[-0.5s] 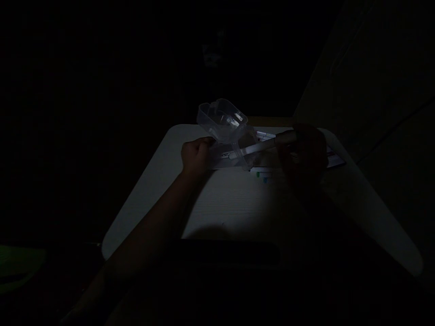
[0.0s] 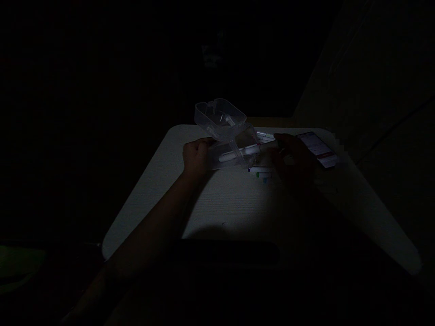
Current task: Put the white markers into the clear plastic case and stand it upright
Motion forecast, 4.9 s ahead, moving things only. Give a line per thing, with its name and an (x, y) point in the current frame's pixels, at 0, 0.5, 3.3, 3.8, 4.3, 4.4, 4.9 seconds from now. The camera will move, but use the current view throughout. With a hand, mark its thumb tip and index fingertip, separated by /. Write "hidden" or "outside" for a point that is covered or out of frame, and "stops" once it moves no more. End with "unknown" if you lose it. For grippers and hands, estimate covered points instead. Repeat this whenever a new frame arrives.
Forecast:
white marker with dark cap: (248, 150) (239, 153) hidden hidden hidden hidden hidden
white marker with dark blue cap: (268, 169) (268, 169) hidden (278, 145) (245, 154) (243, 155) (234, 156)

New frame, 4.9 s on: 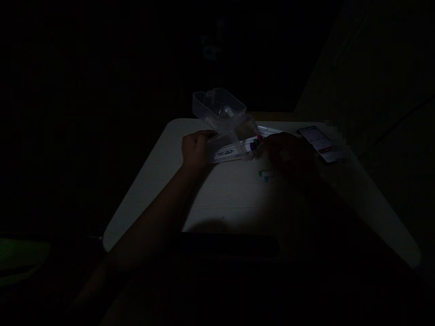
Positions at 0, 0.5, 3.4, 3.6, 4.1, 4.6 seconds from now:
white marker with green cap: (275, 173) (274, 175) (272, 146) (256, 150) (236, 156) (230, 156)
right hand: (268, 149)/(258, 144) (268, 182)/(263, 173) (280, 145)/(287, 109) (277, 146)/(278, 114) (267, 153)/(253, 130) (274, 143)/(260, 137)

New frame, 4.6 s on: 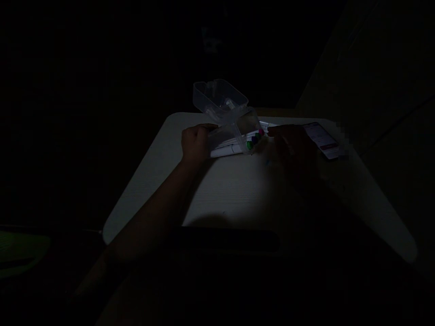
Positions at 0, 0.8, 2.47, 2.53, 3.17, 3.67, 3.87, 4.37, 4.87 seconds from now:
white marker with light blue cap: hidden (284, 164) (293, 121) (286, 123) (262, 129) (241, 134) stops
right hand: (277, 138)/(263, 132) (265, 160)/(265, 146) (325, 114)/(319, 97) (315, 117)/(318, 101) (283, 128)/(287, 115) (285, 130)/(285, 118) (285, 131)/(285, 119) (281, 145)/(276, 136) (275, 150)/(270, 146)

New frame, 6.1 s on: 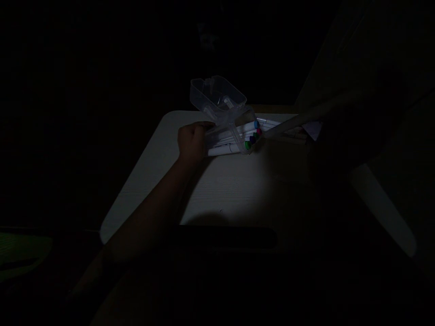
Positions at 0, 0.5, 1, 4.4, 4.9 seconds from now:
white marker with yellow cap: hidden (296, 116) (258, 127) (235, 131) (235, 131)
white marker with dark cap: hidden hidden hidden (293, 121) (255, 132)

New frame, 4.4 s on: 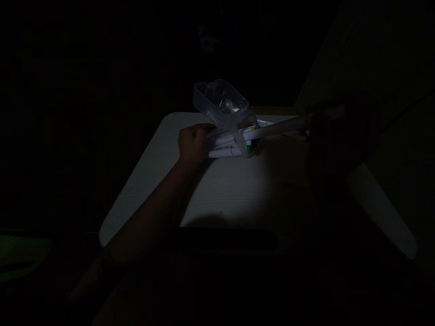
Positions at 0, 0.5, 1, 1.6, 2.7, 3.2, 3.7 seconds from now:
white marker with dark cap: (294, 124) (255, 134) (233, 139) (233, 139) (233, 139) (233, 139) hidden
right hand: (316, 115)/(314, 93) (275, 131)/(274, 119) (271, 135)/(267, 123) (273, 179)/(271, 169) unknown

